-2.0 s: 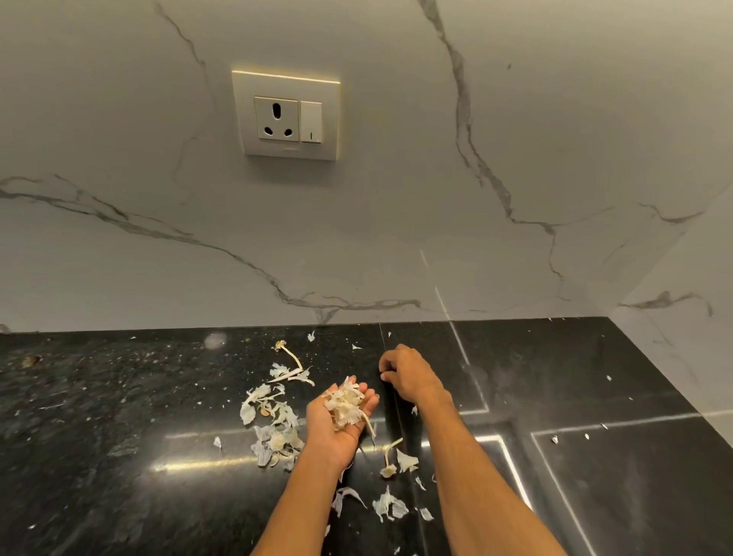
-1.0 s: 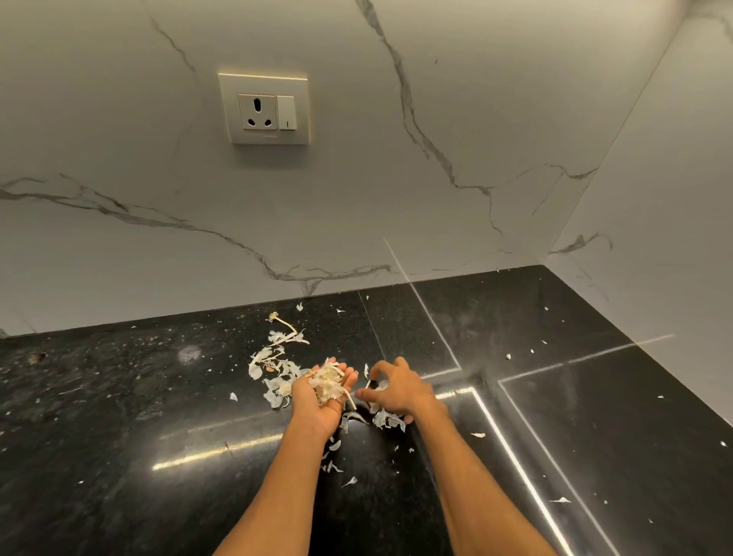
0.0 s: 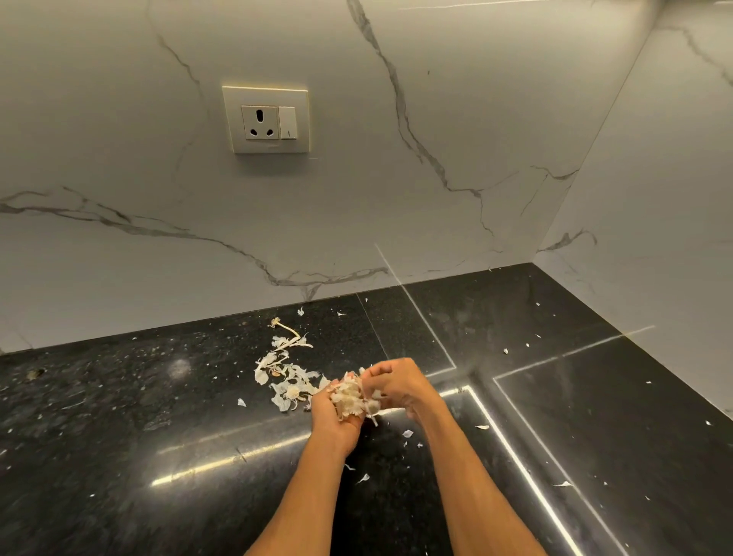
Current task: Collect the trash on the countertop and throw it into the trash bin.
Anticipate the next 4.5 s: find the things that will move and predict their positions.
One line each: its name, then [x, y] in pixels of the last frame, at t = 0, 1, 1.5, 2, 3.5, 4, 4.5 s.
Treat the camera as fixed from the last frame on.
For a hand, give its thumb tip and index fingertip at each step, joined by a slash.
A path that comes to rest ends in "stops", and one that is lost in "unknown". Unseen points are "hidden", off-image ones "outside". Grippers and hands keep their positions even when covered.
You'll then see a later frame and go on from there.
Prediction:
bunch of garlic peels: [349, 397] [317, 381] [321, 401] [361, 429] [373, 412] [335, 425] [320, 443]
left hand: [341, 385]/[360, 374] [307, 365]/[326, 355] [313, 383]/[332, 376] [348, 407]/[374, 397] [363, 393]/[384, 384] [325, 406]/[348, 398] [308, 422]/[330, 413]
right hand: [367, 401]/[361, 390] [379, 386]/[358, 384] [395, 433]/[385, 426] [365, 425]/[365, 415] [508, 457]/[498, 451] [455, 438]/[446, 436] [431, 456]/[431, 451]

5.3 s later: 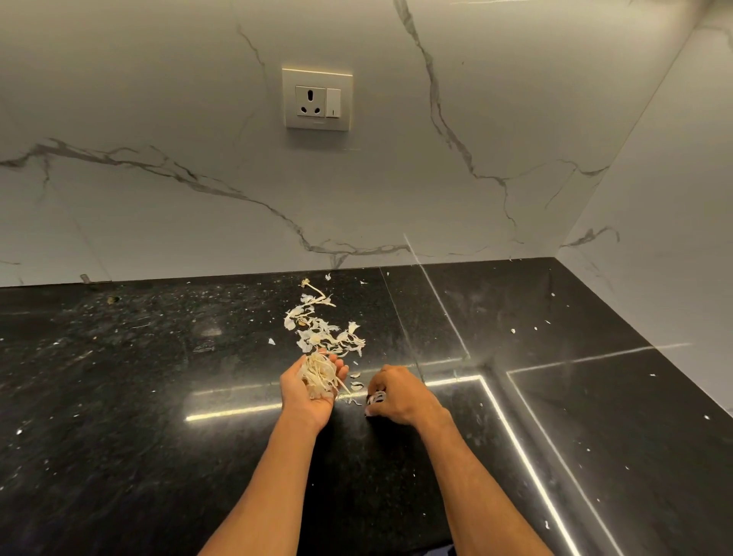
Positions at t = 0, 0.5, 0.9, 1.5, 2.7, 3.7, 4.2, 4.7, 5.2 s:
bunch of garlic peels: [321, 375] [342, 384] [351, 388] [373, 389] [296, 367] [315, 374] [358, 362] [421, 419] outside
left hand: [311, 357]/[331, 351] [331, 364]/[351, 360] [340, 368]/[360, 366] [360, 368]/[380, 359] [289, 349]/[308, 341] [309, 355]/[325, 347] [347, 345]/[368, 338] [399, 384]/[424, 388] outside
right hand: [366, 408]/[371, 394] [398, 426]/[386, 401] [399, 406]/[396, 407] [369, 380]/[370, 369] [336, 386]/[348, 379] [375, 411]/[367, 414] [382, 372]/[383, 363] [436, 414]/[427, 389] outside/[430, 553]

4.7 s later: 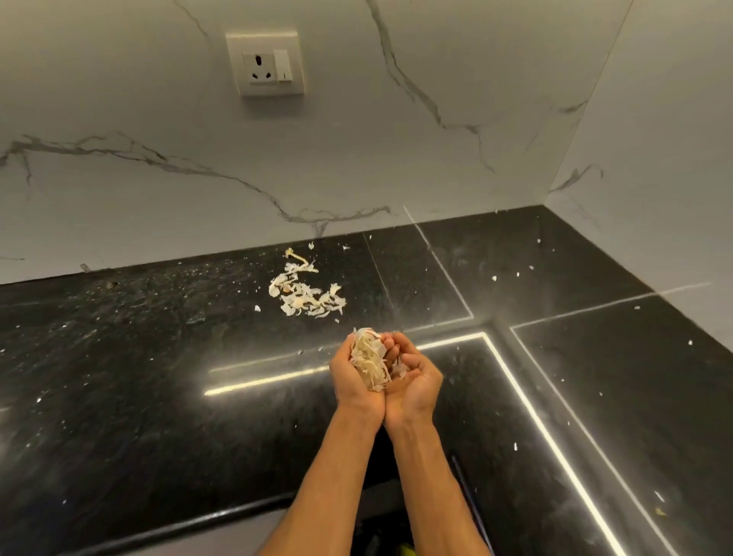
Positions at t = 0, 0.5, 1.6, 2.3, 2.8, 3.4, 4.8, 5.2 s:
bunch of garlic peels: [370, 358] [382, 529] outside outside outside hidden hidden hidden
bunch of garlic peels with a stem: [304, 291] [304, 291] [304, 291] [304, 291] [304, 291] [304, 291] [297, 298] [291, 305]
left hand: [361, 334]/[384, 335] [379, 485]/[396, 486] outside outside [321, 475]/[336, 475] [258, 344]/[267, 344] [278, 293]/[285, 286] [262, 292]/[267, 288]
right hand: [397, 359]/[387, 337] [408, 499]/[395, 480] outside outside [352, 477]/[348, 472] [336, 387]/[371, 365] [282, 312]/[296, 274] [295, 307]/[291, 304]

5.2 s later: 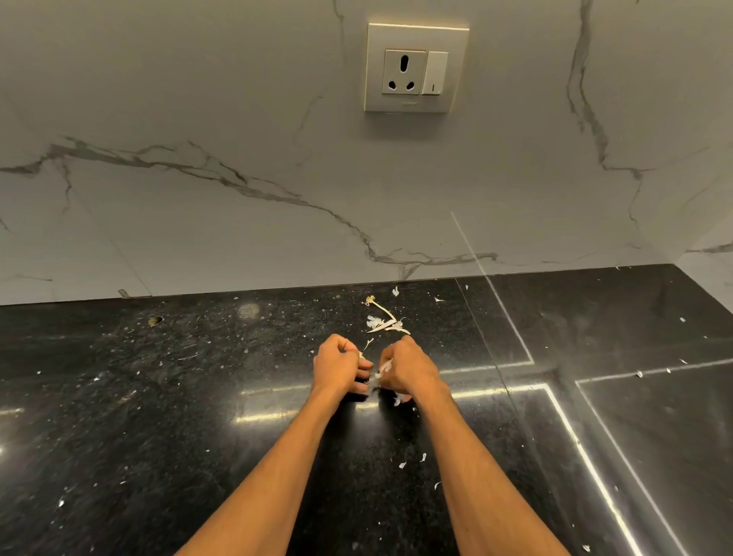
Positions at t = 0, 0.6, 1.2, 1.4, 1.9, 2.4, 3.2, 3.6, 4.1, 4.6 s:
bunch of garlic peels with a stem: [379, 373] [358, 365] [343, 360] [336, 349] [312, 343] [297, 365] [334, 379] [341, 379] [319, 366] [306, 380]
left hand: [350, 358]/[356, 353] [343, 347]/[369, 343] [336, 342]/[354, 336] [327, 331]/[345, 324] [303, 324]/[322, 315] [286, 350]/[305, 340] [333, 369]/[356, 361] [333, 360]/[350, 351] [314, 347]/[330, 338] [297, 365]/[313, 354]
right hand: [385, 378]/[379, 371] [352, 376]/[345, 363] [404, 333]/[401, 317] [391, 315]/[402, 298] [361, 315]/[362, 317] [361, 373]/[350, 369] [341, 388]/[331, 385] [374, 348]/[372, 338] [400, 370]/[376, 358] [362, 438]/[357, 415]

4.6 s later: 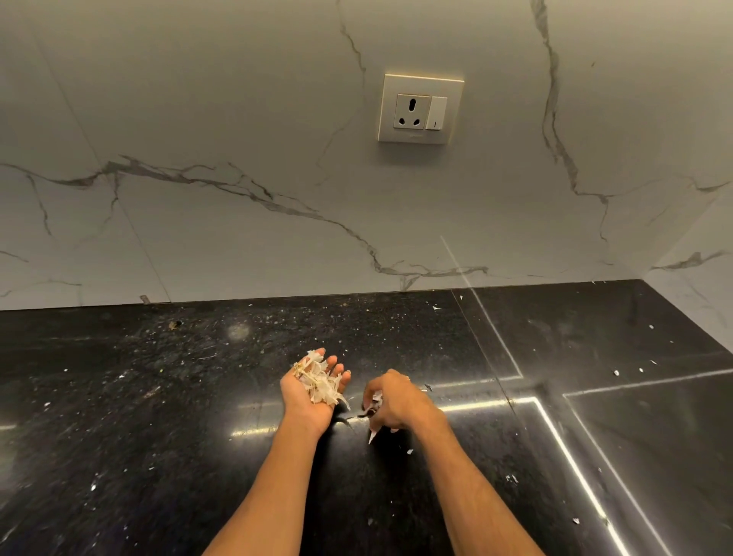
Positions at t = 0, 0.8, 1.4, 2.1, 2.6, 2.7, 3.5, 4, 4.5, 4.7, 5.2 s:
bunch of garlic peels with a stem: [318, 378] [337, 408] [325, 397] [322, 399] [293, 401] [291, 403] [298, 398] [309, 404] [319, 396] [314, 393] [313, 401]
left hand: [313, 362]/[328, 351] [330, 387]/[349, 375] [322, 379]/[338, 370] [319, 382]/[334, 369] [291, 380]/[307, 369] [286, 380]/[303, 369] [295, 378]/[312, 368] [305, 384]/[321, 374] [316, 375]/[332, 364] [313, 373]/[328, 363] [309, 380]/[326, 370]
right hand: [373, 428]/[368, 408] [331, 407]/[325, 399] [444, 388]/[438, 386] [418, 461]/[415, 420] [355, 377]/[349, 367] [340, 372]/[331, 356] [352, 407]/[345, 396] [350, 397]/[346, 389] [353, 356]/[349, 356] [372, 370]/[373, 370] [364, 379]/[357, 382]

